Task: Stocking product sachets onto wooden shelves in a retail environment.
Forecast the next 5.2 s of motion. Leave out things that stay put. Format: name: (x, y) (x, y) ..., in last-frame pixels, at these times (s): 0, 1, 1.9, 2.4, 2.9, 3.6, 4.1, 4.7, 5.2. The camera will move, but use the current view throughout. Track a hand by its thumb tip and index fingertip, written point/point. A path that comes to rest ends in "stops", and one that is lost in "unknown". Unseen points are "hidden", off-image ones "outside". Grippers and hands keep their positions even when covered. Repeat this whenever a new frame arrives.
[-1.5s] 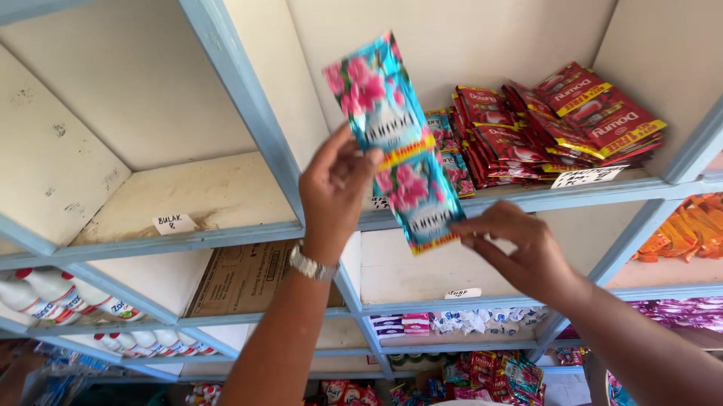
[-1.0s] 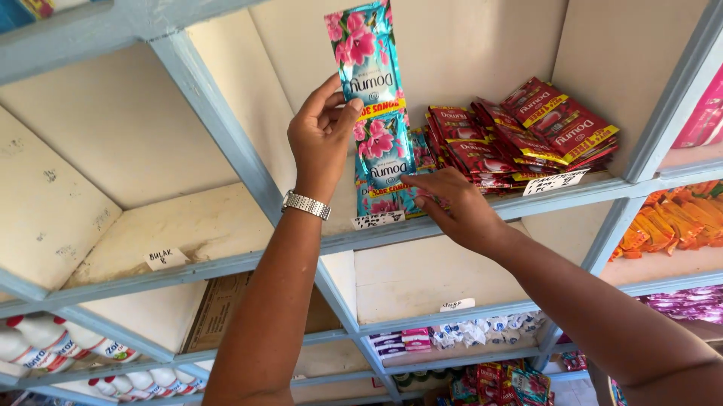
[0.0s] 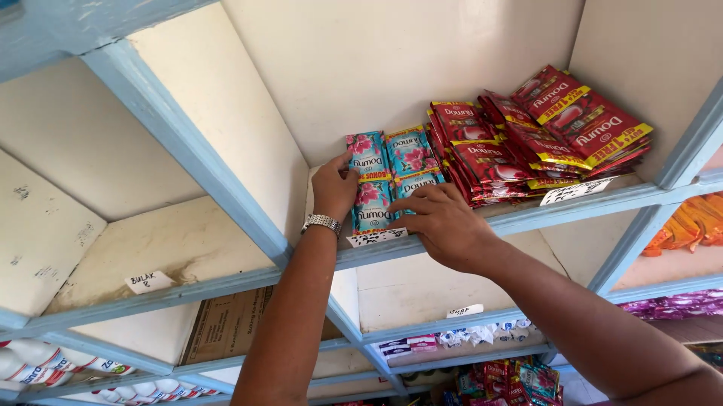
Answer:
blue floral Downy sachet strip: (371, 180) (375, 187) (361, 197) stops
left hand: (355, 170)/(350, 153) (365, 165)/(354, 155) (356, 148)/(350, 143) unknown
right hand: (419, 228)/(390, 226) (436, 220)/(409, 206) (500, 255)/(497, 244) outside outside outside outside outside outside

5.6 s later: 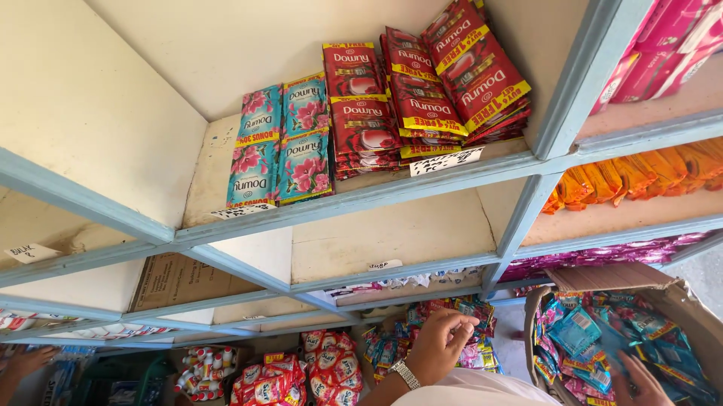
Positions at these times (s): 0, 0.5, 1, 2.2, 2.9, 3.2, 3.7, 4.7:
blue floral Downy sachet strip: hidden (515, 324) (511, 347) (427, 295) (164, 161) (150, 123) (212, 144) (221, 143)
left hand: (471, 326)/(474, 325) (491, 336)/(502, 331) (483, 340)/(488, 342) (402, 308)/(409, 278) (183, 150)/(172, 93) (193, 86)/(162, 31) (253, 113)/(224, 59) (266, 119)/(262, 102)
right hand: (613, 371)/(623, 356) (539, 349)/(536, 326) (525, 349)/(538, 315) (497, 365)/(489, 344) (322, 256)/(298, 226) (272, 219)/(241, 195) (281, 203)/(259, 189) (265, 211)/(255, 190)

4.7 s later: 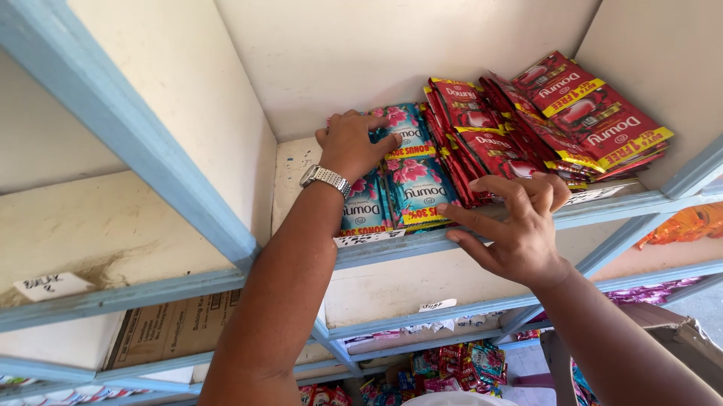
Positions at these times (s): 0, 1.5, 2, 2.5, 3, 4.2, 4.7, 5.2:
blue floral Downy sachet strip: (411, 160) (413, 138) stops
red Downy sachet strip: hidden hidden hidden hidden hidden (700, 372) (628, 350) (712, 275)
left hand: (399, 142)/(385, 126) (588, 387)/(593, 351) (582, 369)/(576, 356) (592, 374)/(585, 363) (589, 378)/(582, 367) outside/(645, 392) (632, 356)/(627, 339) outside/(703, 265)
right hand: (447, 234)/(446, 211) outside outside outside outside outside/(689, 350) (620, 405)/(602, 398) (689, 370)/(692, 347)

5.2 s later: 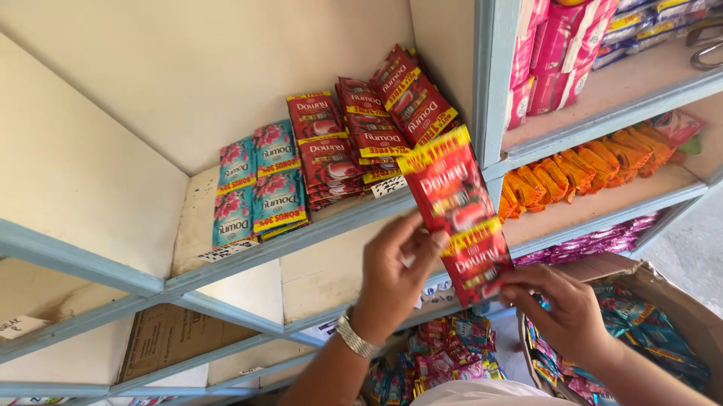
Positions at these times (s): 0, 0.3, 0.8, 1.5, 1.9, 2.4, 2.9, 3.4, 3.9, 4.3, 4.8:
red Downy sachet strip: (458, 220) (392, 131) (361, 107) (370, 92) (375, 91) (374, 94) (376, 98) (366, 116) stops
left hand: (444, 239)/(443, 213) (368, 126)/(362, 93) (345, 85)/(338, 72) (381, 92)/(366, 70) (383, 94)/(369, 71) (381, 92)/(367, 71) (378, 90)/(370, 72) (445, 215)/(444, 151) (504, 310)/(512, 290) (507, 316)/(511, 303) (501, 317)/(504, 305)
right hand: (508, 298)/(505, 279) (446, 220)/(444, 181) (413, 145)/(387, 116) (393, 89)/(393, 71) (400, 83)/(395, 65) (403, 91)/(393, 67) (399, 77)/(373, 46) (489, 203)/(472, 162) (651, 337)/(646, 318) (619, 390)/(617, 375) (596, 363)/(610, 354)

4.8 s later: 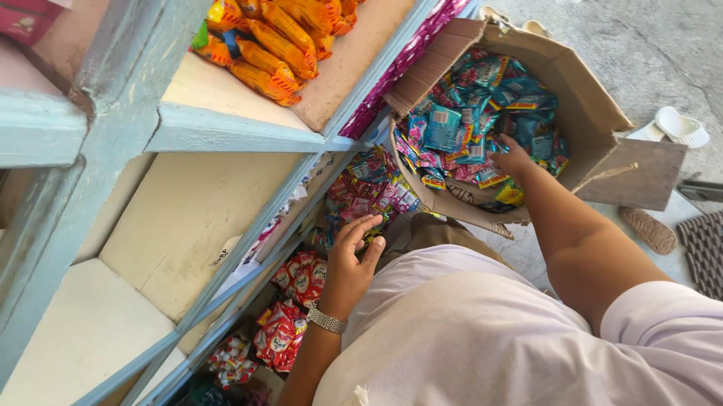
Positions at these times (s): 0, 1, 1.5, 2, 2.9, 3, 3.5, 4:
red Downy sachet strip: hidden (471, 189) (431, 221) (357, 330) outside hidden hidden hidden
left hand: (383, 238)/(380, 218) (396, 243)/(393, 222) (401, 285)/(392, 255) (364, 381)/(340, 345) unknown
right hand: (488, 157)/(496, 138) (481, 178)/(477, 175) (450, 220)/(441, 211) (374, 288)/(367, 284) (153, 391)/(113, 358) outside outside unknown

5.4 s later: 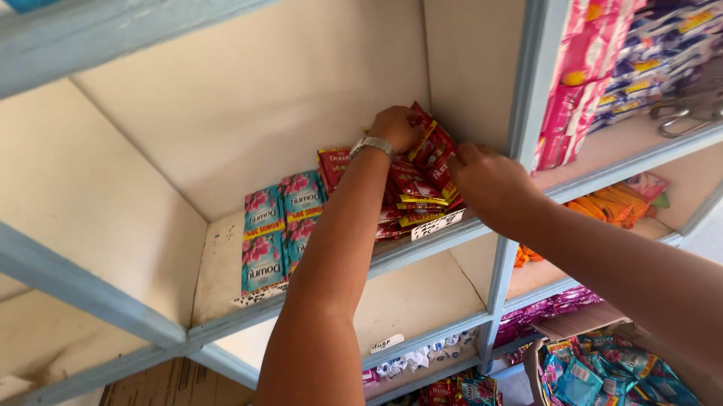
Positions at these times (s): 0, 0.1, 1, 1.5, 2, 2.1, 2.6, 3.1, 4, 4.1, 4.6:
red Downy sachet strip: (435, 147) (436, 153) (436, 142) (441, 143) (436, 144) (439, 157) (464, 164) (464, 164) hidden hidden hidden
left hand: (420, 129)/(412, 115) (423, 132)/(420, 122) (424, 191)/(405, 167) (421, 200)/(402, 176) (422, 198)/(402, 173) (425, 200)/(402, 174) (475, 377)/(490, 353) outside outside stops
right hand: (471, 198)/(461, 171) (475, 187)/(468, 175) (426, 159)/(415, 140) (433, 161)/(425, 139) (431, 161)/(420, 142) (430, 169)/(410, 146) (608, 381)/(545, 344) outside outside outside outside

